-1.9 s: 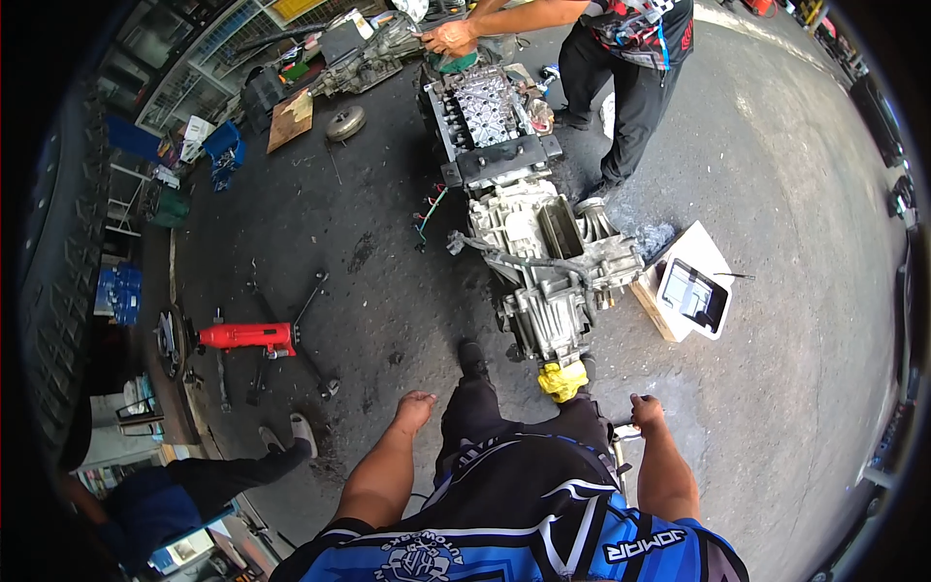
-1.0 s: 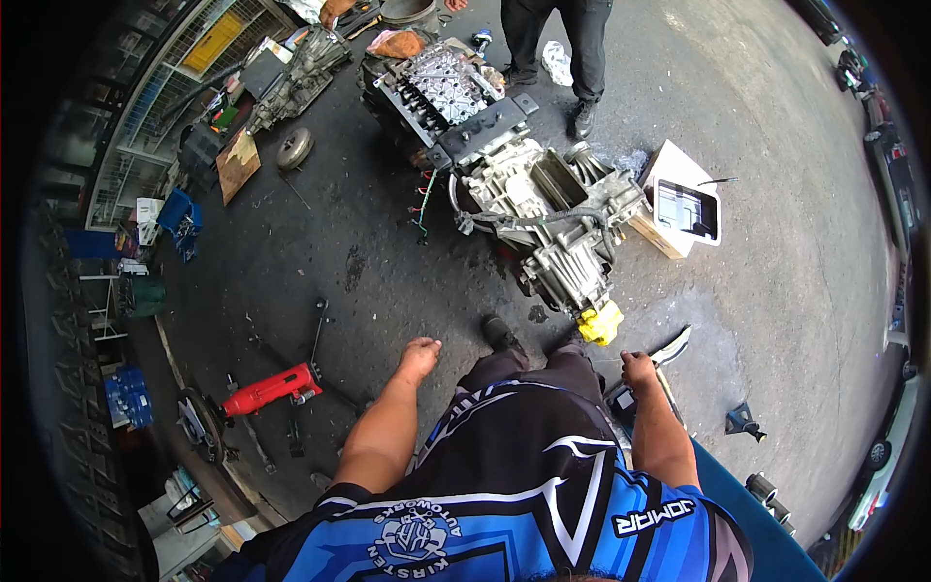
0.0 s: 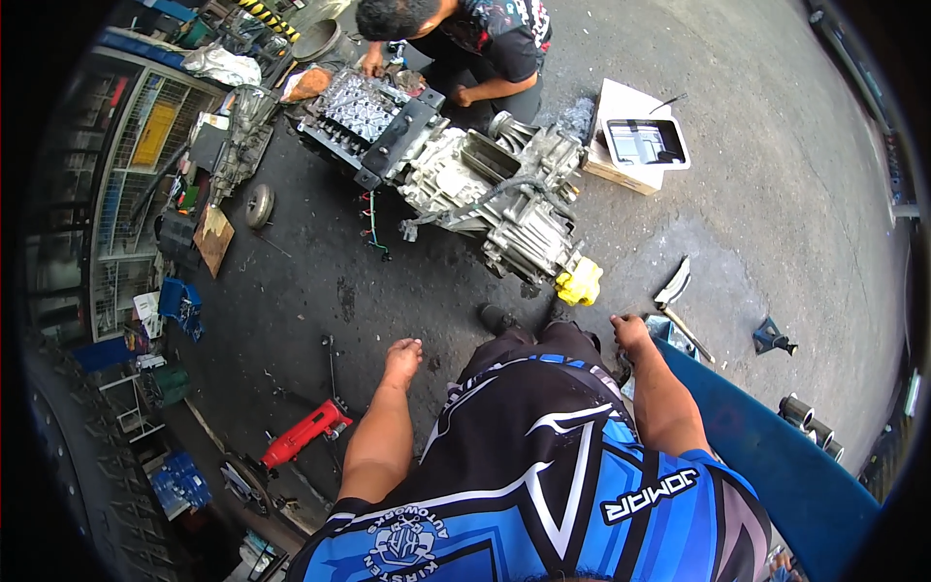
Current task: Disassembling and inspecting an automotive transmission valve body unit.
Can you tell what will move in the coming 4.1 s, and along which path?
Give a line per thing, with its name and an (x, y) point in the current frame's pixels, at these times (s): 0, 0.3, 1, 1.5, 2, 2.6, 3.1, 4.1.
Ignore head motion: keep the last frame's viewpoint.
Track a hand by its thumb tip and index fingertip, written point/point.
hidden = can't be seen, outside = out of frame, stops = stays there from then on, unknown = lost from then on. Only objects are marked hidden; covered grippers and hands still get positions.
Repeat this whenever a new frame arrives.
left hand: (420, 344)/(416, 342) (428, 358)/(425, 358) (453, 338)/(452, 339) (449, 340)/(449, 342) (442, 338)/(441, 340) (439, 340)/(437, 341) (440, 346)/(439, 347) (346, 363)/(349, 366)
right hand: (611, 316)/(616, 323) (619, 304)/(624, 310) (638, 312)/(641, 317) (631, 306)/(632, 312) (627, 304)/(628, 310) (626, 303)/(627, 310) (626, 293)/(627, 298) (474, 287)/(488, 285)

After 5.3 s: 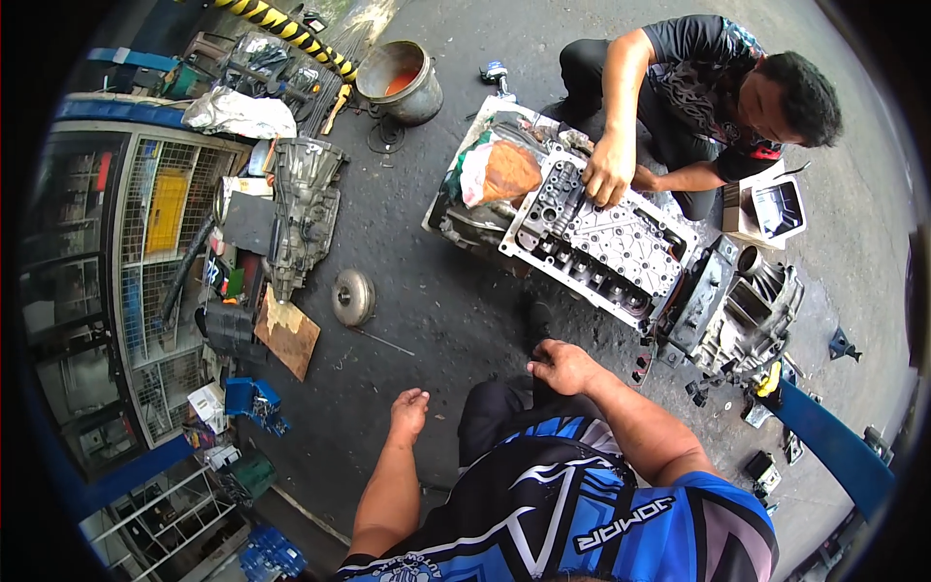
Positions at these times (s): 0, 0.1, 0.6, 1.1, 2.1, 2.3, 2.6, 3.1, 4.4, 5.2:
left hand: (426, 394)/(420, 391) (405, 391)/(400, 388) (336, 241)/(335, 242) (360, 155)/(362, 154) (341, 111)/(340, 114) (345, 111)/(345, 114) (350, 106)/(349, 109) (356, 110)/(354, 113) (448, 88)/(457, 104) (407, 208)/(410, 221)
right hand: (534, 366)/(542, 351) (518, 347)/(529, 333) (441, 278)/(461, 278) (389, 180)/(409, 174) (543, 166)/(564, 175) (548, 169)/(568, 178) (542, 174)/(558, 188) (548, 179)/(555, 184) (431, 94)/(440, 87) (374, 230)/(388, 216)

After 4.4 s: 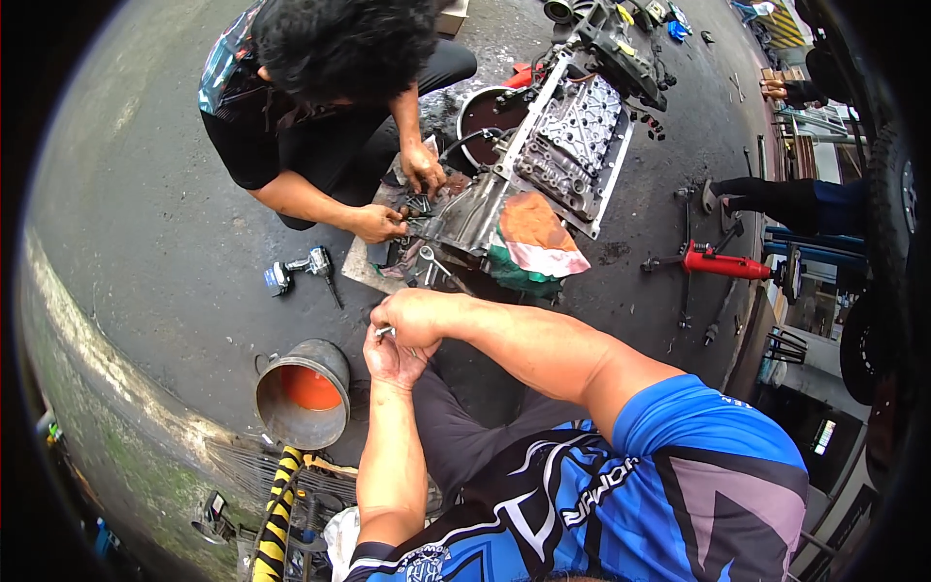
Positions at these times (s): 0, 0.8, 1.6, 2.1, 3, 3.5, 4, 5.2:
handful of silver bolts: (384, 333) hidden (618, 327) (644, 264) (636, 267) (635, 274) (631, 292) (622, 301)
single silver bolt: hidden hidden hidden hidden (629, 191) (606, 198) (584, 202) (592, 198)
left hand: (382, 313)/(409, 299) (568, 338)/(583, 331) (597, 302)/(611, 298) (625, 252)/(632, 248) (624, 255)/(631, 254) (623, 264)/(630, 261) (616, 283)/(623, 279) (608, 292)/(614, 288)
right hand: (408, 333)/(389, 323) (594, 368)/(578, 357) (641, 325)/(631, 319) (669, 270)/(663, 263) (632, 195)/(617, 187) (611, 200)/(603, 198) (588, 203)/(588, 201) (595, 202)/(589, 191)

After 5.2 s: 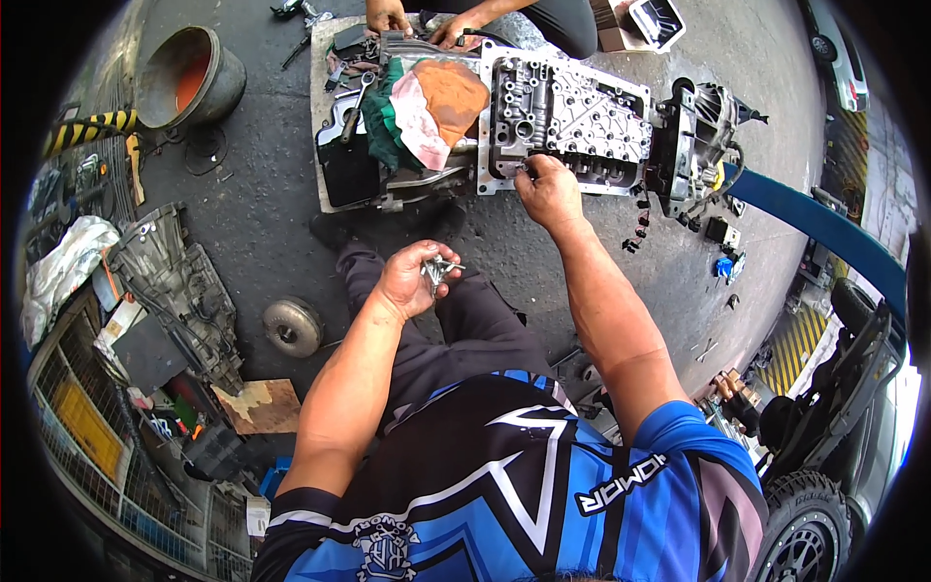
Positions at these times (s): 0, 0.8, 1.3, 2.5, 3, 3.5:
single silver bolt: (525, 169) (604, 145) (593, 141) hidden (607, 100) (587, 95)
right hand: (522, 173)/(530, 163) (600, 146)/(605, 144) (590, 144)/(599, 135) (638, 145)/(641, 144) (599, 98)/(604, 97) (584, 100)/(592, 83)

